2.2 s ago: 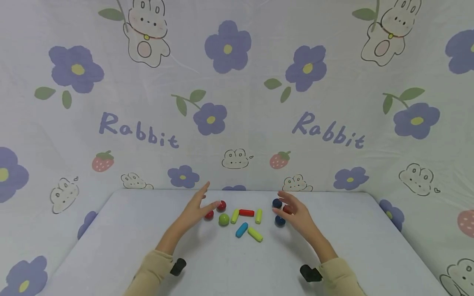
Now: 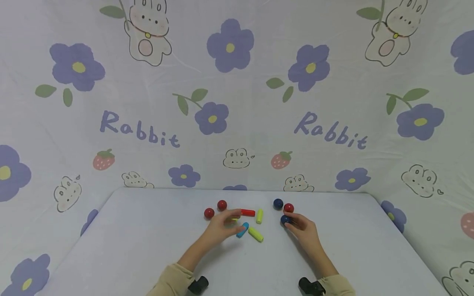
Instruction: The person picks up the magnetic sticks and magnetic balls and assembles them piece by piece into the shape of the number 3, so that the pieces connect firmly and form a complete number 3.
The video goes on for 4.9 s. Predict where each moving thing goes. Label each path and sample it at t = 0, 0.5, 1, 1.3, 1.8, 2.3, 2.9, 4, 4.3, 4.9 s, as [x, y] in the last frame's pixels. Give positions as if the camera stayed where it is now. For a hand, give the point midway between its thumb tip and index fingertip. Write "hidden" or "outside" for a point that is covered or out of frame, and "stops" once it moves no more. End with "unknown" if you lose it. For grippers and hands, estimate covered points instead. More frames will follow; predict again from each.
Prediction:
light blue magnetic stick: [243, 229] [243, 229] [243, 229] [242, 228] [241, 228] [244, 226] [254, 239] [257, 235] [256, 235] [254, 240]
yellow-green magnetic stick: [256, 234] [256, 234] [256, 234] [256, 234] [256, 234] [256, 234] [256, 234] [260, 226] stops
left hand: [247, 213] [248, 218] [248, 221] [248, 221] [245, 221] [247, 220] [257, 231] [260, 226] [259, 226] [257, 231]

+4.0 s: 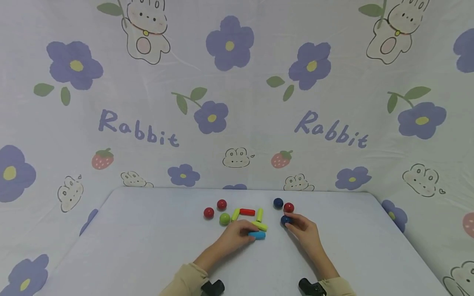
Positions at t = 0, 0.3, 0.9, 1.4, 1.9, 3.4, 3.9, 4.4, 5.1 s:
light blue magnetic stick: [257, 235] [256, 235] [254, 240] stops
dark blue magnetic ball: [285, 220] [285, 220] [285, 221] [286, 220] [285, 220] [271, 236] [269, 238] [268, 240] [268, 242]
right hand: [285, 212] [285, 213] [285, 213] [285, 212] [285, 212] [272, 226] [271, 228] stops

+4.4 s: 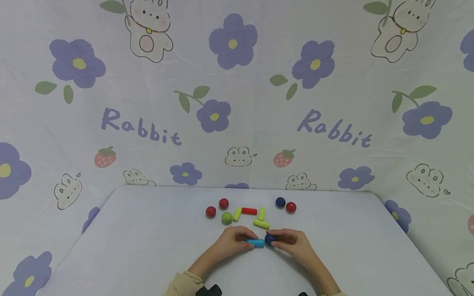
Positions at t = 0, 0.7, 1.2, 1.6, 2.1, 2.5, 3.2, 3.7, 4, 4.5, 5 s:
left hand: [258, 233] [259, 233] [257, 227] [246, 211] [235, 204] [234, 207] [234, 210] stops

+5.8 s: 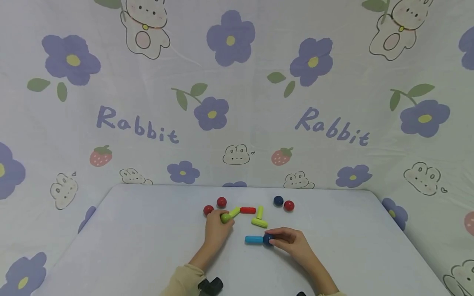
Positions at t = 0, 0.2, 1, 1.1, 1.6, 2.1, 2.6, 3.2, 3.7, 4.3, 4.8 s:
green magnetic ball: [225, 218] [225, 216] [225, 216] [225, 216] [224, 216] [221, 216] [223, 216] [230, 218] [234, 223] [236, 233] [237, 236]
left hand: [236, 210] [236, 210] [235, 209] [235, 209] [234, 209] [232, 209] [236, 207] [241, 211] [245, 217] [247, 227] [247, 230]

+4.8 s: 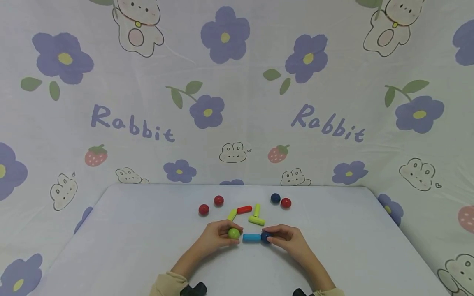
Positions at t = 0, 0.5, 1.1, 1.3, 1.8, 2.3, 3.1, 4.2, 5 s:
left hand: [244, 227] [245, 228] [247, 229] [248, 229] [249, 230] [259, 227] stops
right hand: [267, 226] [267, 226] [267, 226] [267, 226] [268, 226] [268, 226] [267, 226] [269, 213] [259, 208]

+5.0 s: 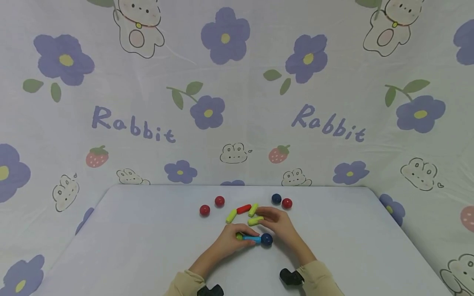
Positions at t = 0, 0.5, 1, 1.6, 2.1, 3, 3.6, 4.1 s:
yellow-green magnetic stick: [256, 220] [254, 221] [255, 221] [254, 219] [253, 220] [259, 220] [265, 224] [265, 226]
right hand: [260, 208] [261, 208] [259, 209] [255, 210] [254, 213] [260, 211] [266, 215] [268, 216]

